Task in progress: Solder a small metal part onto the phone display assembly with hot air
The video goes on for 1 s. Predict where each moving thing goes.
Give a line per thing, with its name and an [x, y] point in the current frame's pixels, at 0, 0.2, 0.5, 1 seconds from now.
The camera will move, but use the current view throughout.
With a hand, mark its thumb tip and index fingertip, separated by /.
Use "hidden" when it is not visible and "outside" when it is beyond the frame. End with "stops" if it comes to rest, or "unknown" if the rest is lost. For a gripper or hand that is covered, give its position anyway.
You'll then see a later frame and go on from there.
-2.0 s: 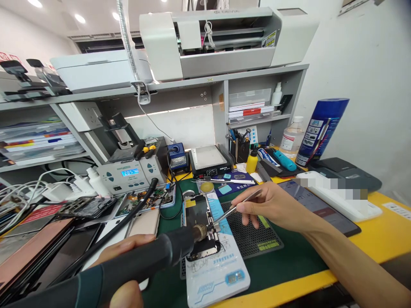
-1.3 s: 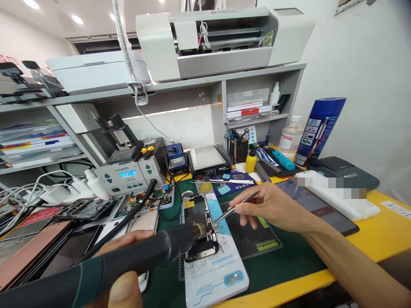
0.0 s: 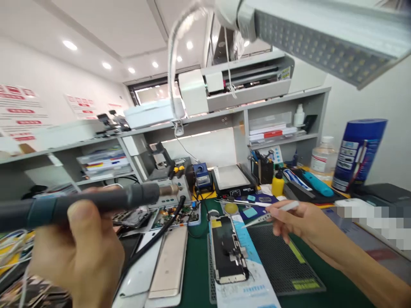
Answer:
black hot air gun handpiece: hidden [83, 128] [123, 117] [134, 113]

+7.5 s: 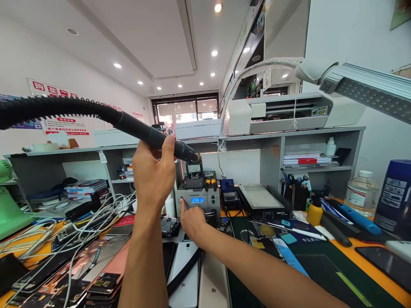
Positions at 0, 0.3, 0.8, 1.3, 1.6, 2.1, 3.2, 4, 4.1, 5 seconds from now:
black hot air gun handpiece: [157, 139] [161, 140] [163, 141] stops
left hand: [173, 136]/[171, 141] [175, 137]/[172, 141] [179, 138]/[175, 143] stops

